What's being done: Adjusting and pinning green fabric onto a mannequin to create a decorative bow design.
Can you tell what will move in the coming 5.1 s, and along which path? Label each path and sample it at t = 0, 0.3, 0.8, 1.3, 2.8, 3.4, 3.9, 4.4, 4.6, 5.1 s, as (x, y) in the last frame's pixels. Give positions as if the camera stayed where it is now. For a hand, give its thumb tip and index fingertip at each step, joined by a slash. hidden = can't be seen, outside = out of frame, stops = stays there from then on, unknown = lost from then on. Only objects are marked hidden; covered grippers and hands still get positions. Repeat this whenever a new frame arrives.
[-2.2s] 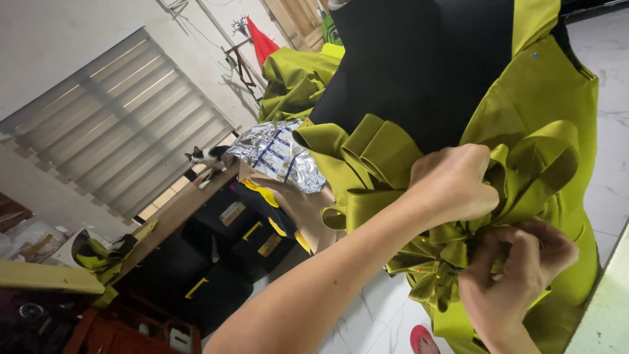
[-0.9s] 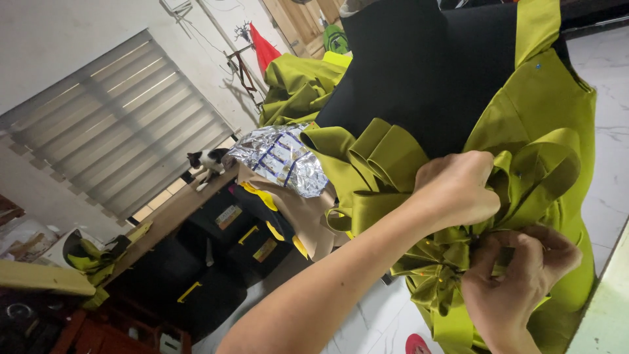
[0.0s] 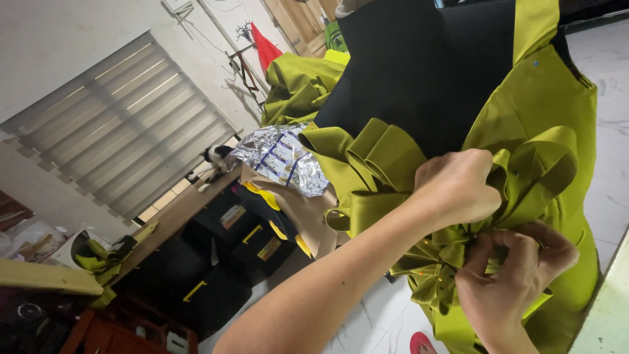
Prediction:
green satin ribbon bow: (507, 203) (506, 203) (503, 204) (496, 200) (495, 206) (494, 205) (500, 201) (504, 202) (502, 202) (499, 203)
left hand: (468, 201)/(473, 188) (467, 202)/(471, 187) (461, 203)/(466, 187) (470, 203)/(465, 194) (455, 202)/(460, 186) (461, 205)/(461, 192) (461, 211)/(461, 195) (463, 212)/(465, 194) (468, 212)/(467, 194) (468, 207)/(464, 193)
right hand: (498, 243)/(497, 243) (497, 241)/(497, 243) (502, 232)/(505, 236) (489, 209)/(494, 210) outside (507, 239)/(501, 234) (509, 245)/(514, 232) (512, 262)/(514, 234) (511, 251)/(505, 233) (516, 237)/(518, 236)

